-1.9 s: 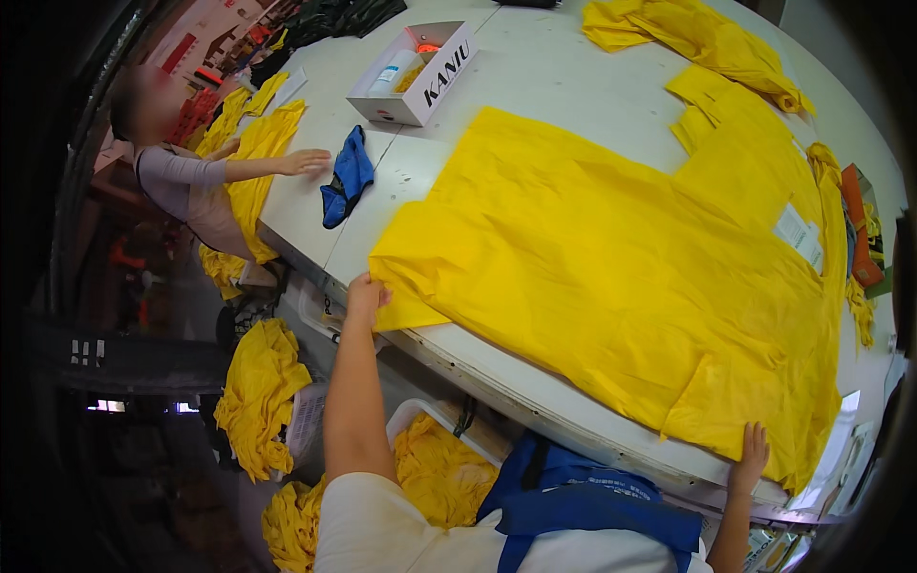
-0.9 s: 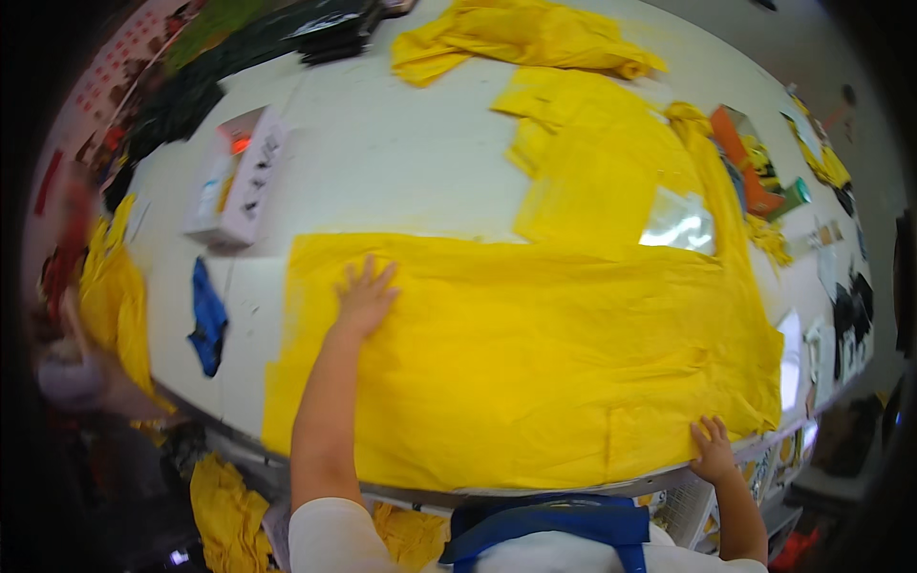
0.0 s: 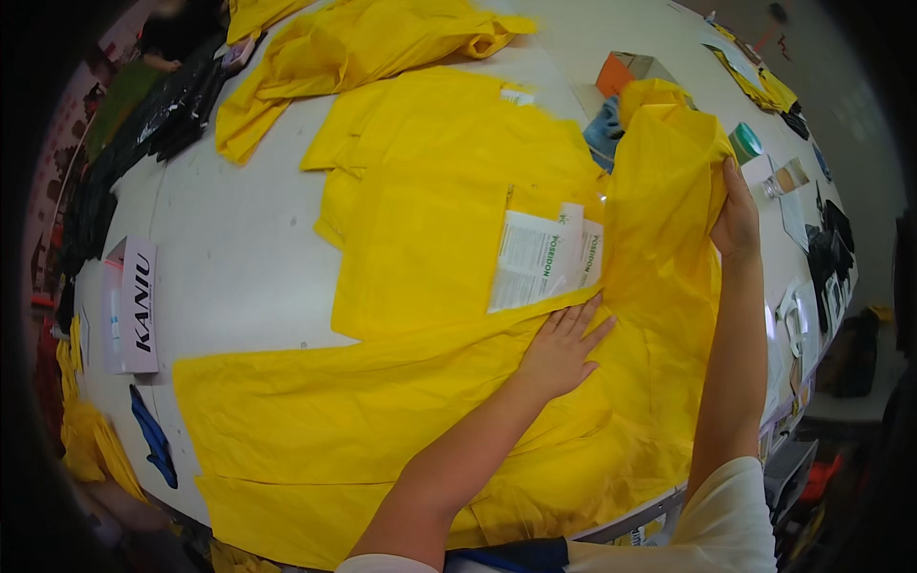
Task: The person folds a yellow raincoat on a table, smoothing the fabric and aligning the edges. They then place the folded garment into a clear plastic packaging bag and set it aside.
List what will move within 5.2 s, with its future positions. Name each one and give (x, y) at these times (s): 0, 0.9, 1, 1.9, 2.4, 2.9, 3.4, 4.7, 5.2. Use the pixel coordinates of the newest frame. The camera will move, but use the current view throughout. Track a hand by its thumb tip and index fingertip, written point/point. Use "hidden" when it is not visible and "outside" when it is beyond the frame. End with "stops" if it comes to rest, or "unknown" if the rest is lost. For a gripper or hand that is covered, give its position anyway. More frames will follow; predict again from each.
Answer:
yellow raincoat: (494, 415) (506, 440) (514, 432) (375, 487) (389, 514) (423, 483) (436, 434) (421, 441) (395, 528)
left hand: (597, 362)/(611, 317) (592, 300)/(574, 296) (591, 285)/(575, 285) (382, 524)/(356, 504) (410, 547)/(427, 526) (363, 488)/(364, 463) (297, 416)/(289, 398) (302, 353)/(295, 331) (292, 528)/(290, 536)
right hand: (709, 164)/(689, 153) (685, 387)/(685, 389) (692, 395)/(691, 395) (426, 524)/(427, 483) (499, 508)/(512, 500) (466, 520)/(467, 497) (569, 339)/(578, 302) (590, 288)/(589, 265) (676, 481)/(677, 481)

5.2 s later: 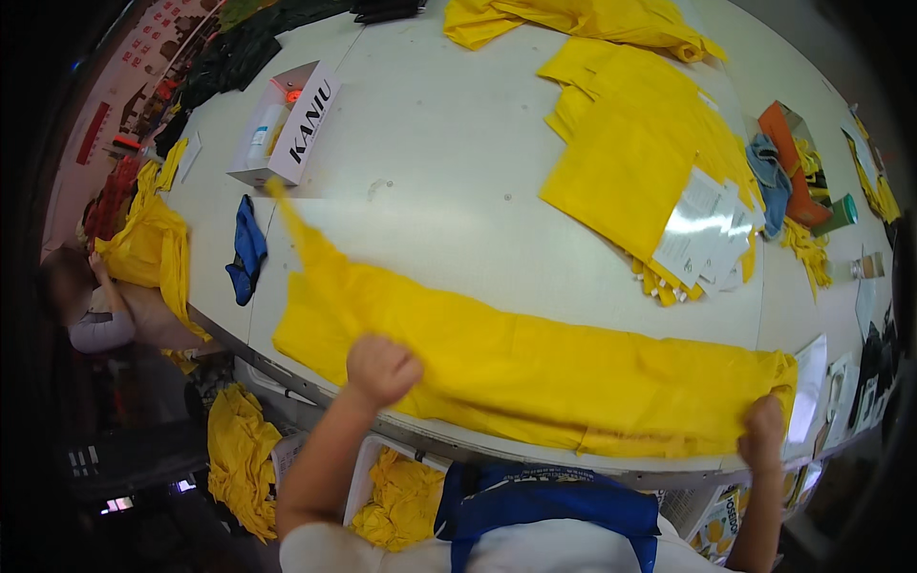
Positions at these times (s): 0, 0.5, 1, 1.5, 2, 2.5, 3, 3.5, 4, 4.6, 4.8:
yellow raincoat: (537, 375) (590, 394) (601, 386) (515, 370) (493, 352) (479, 356) (517, 372) (631, 265) (727, 371) (680, 380) (685, 379)
left hand: (414, 357)/(411, 362) (496, 408)/(495, 371) (497, 402)/(499, 369) (395, 375)/(366, 355) (307, 358)/(300, 351) (304, 362)/(301, 357) (347, 379)/(349, 367) (671, 471)/(705, 414) (694, 443)/(724, 420) (548, 439)/(570, 413) (607, 415)/(616, 381)
right hand: (745, 423)/(750, 417) (751, 400)/(756, 385) (760, 366)/(765, 358) (632, 418)/(644, 383) unknown

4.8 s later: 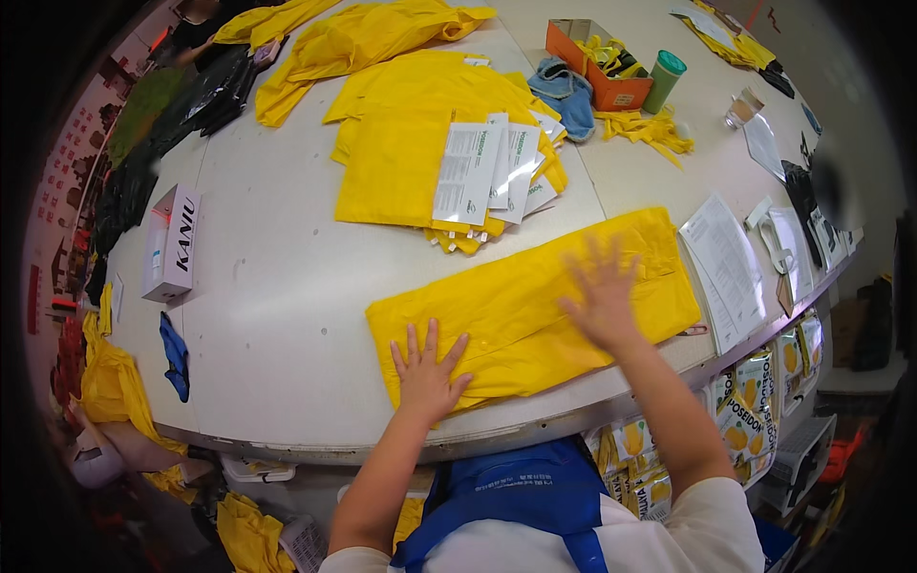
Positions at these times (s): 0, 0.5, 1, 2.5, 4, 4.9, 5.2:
yellow raincoat: (533, 312) (533, 316) (615, 288) (572, 306) (558, 327) (549, 331) (543, 345)
left hand: (469, 378)/(461, 342) (402, 373)/(382, 354) (649, 299)/(605, 256) (578, 358)/(571, 348) (562, 371)/(557, 363) (564, 371)/(561, 365) (565, 370)/(569, 364)
right hand: (584, 288)/(595, 246) (545, 304)/(555, 267) (528, 316)/(523, 290) (616, 286)/(622, 244) (614, 290)/(606, 269) (585, 315)/(581, 293) (582, 387)/(570, 330)

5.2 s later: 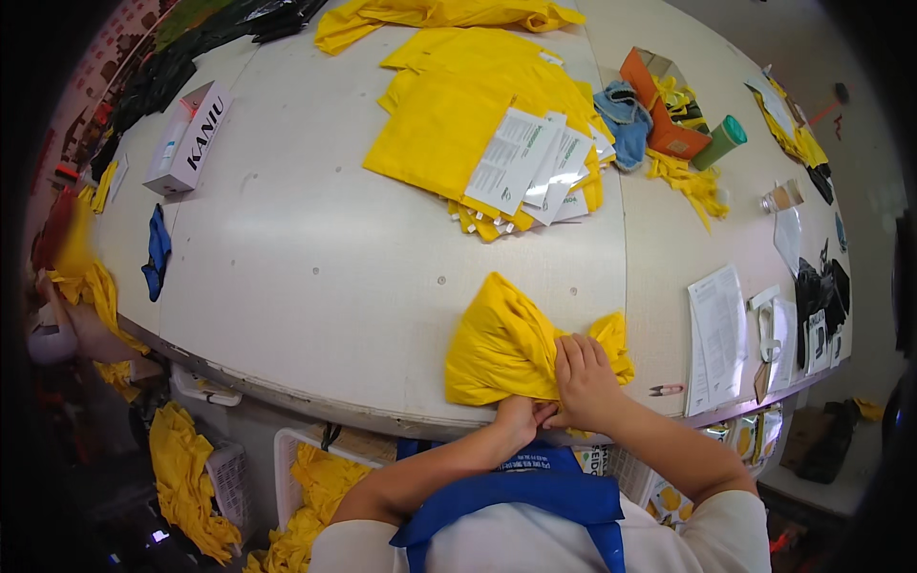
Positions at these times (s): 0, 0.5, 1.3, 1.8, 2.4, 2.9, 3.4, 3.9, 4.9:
yellow raincoat: (527, 351) (577, 317) (490, 320) (488, 394) (489, 382) (484, 359) (508, 338) (474, 349) (479, 364)
yellow and clear printed packaging bag: (451, 143) (451, 143) (398, 318) (395, 305) (407, 311) (429, 267) (486, 261) (457, 285) (427, 307)
left hand: (539, 381)/(544, 377) (460, 216)/(449, 201) (412, 388)/(393, 368) (406, 364)/(409, 348) (472, 403)/(486, 378) (455, 366)/(427, 344) (469, 385)/(461, 352) (444, 389)/(441, 373) (471, 392)/(479, 356)
right hand: (553, 404)/(561, 345) (586, 356)/(610, 330) (512, 359)/(533, 318) (536, 403)/(511, 371) (500, 380)/(516, 327) (483, 356)/(486, 318) (510, 306)/(519, 276) (480, 308)/(501, 274) (449, 308)/(457, 268)

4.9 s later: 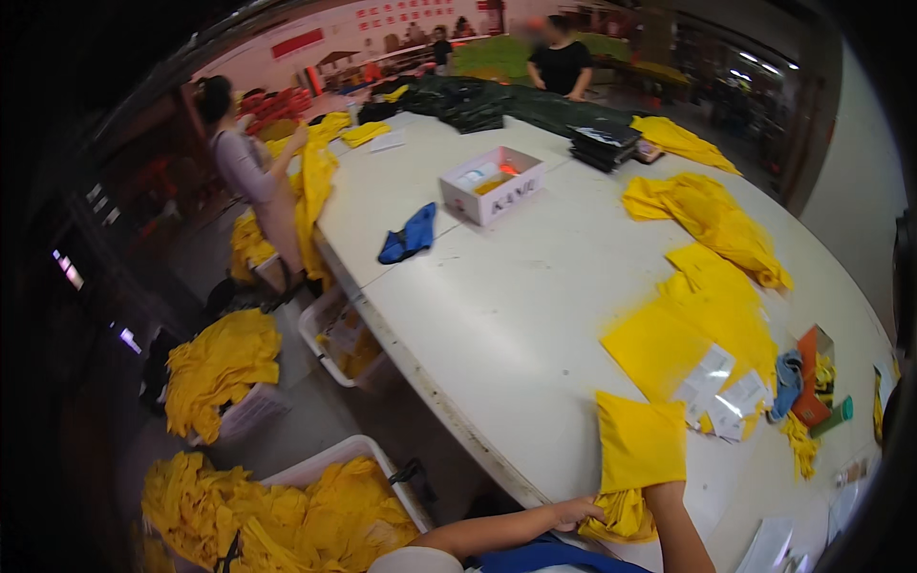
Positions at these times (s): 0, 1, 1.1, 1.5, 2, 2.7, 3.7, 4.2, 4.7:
yellow raincoat: (628, 501) (598, 496) (597, 492) (592, 492) (595, 483) (583, 493) (601, 505) (607, 503) (619, 457)
yellow and clear printed packaging bag: (640, 444) (615, 440) (613, 437) (610, 437) (608, 430) (616, 525) (622, 536) (627, 537) (630, 418)
left hand: (602, 519)/(618, 500) (586, 489)/(585, 472) (583, 495)/(582, 470) (581, 495)/(576, 473) (581, 499)/(579, 470) (571, 460)/(566, 436) (590, 488)/(593, 476) (594, 491)/(594, 489) (587, 512)/(613, 477)
right hand: (648, 452)/(664, 431) (601, 455)/(616, 429) (595, 452)/(609, 427) (583, 433)/(598, 412) (579, 422)/(589, 405) (607, 468)/(624, 447) (634, 493)/(633, 474) (641, 486)/(646, 472) (651, 517)/(661, 496)

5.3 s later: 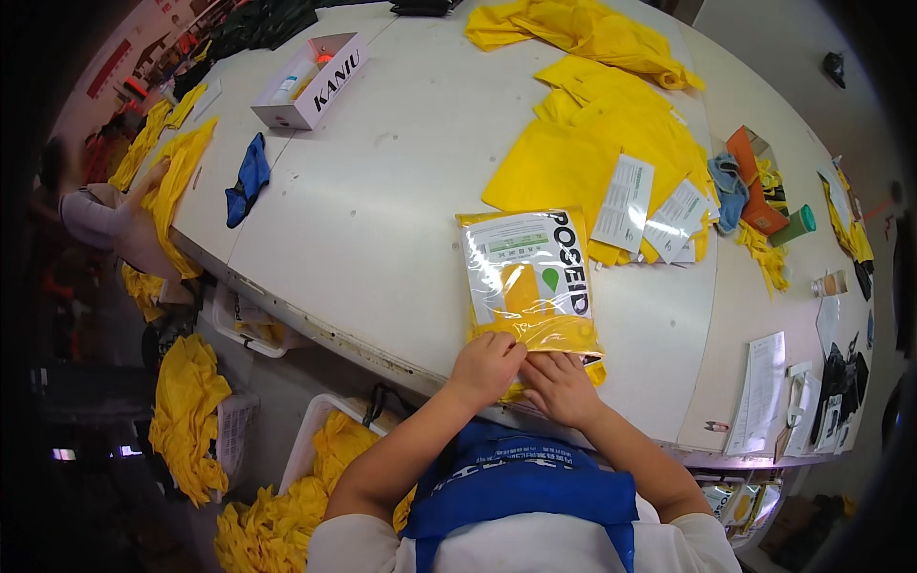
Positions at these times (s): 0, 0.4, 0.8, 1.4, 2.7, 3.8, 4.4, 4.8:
yellow raincoat: (533, 322) (538, 330) (544, 338) (553, 338) (556, 369) (560, 374) stops
yellow and clear printed packaging bag: (530, 286) (534, 297) (536, 304) (616, 370) (589, 404) (610, 402) stops
left hand: (515, 362)/(518, 352) (523, 385)/(529, 371) (536, 409)/(547, 365) (508, 372)/(516, 289) (528, 350)/(525, 340) (560, 359)/(569, 364) (552, 346)/(566, 348) (544, 337)/(546, 335)
right hand: (529, 389)/(525, 363) (512, 383)/(519, 348) (605, 374)/(614, 355) (614, 356)/(619, 246) (580, 349)/(574, 314) (581, 343)/(573, 319) (591, 323)/(587, 304) (587, 323)/(588, 304)

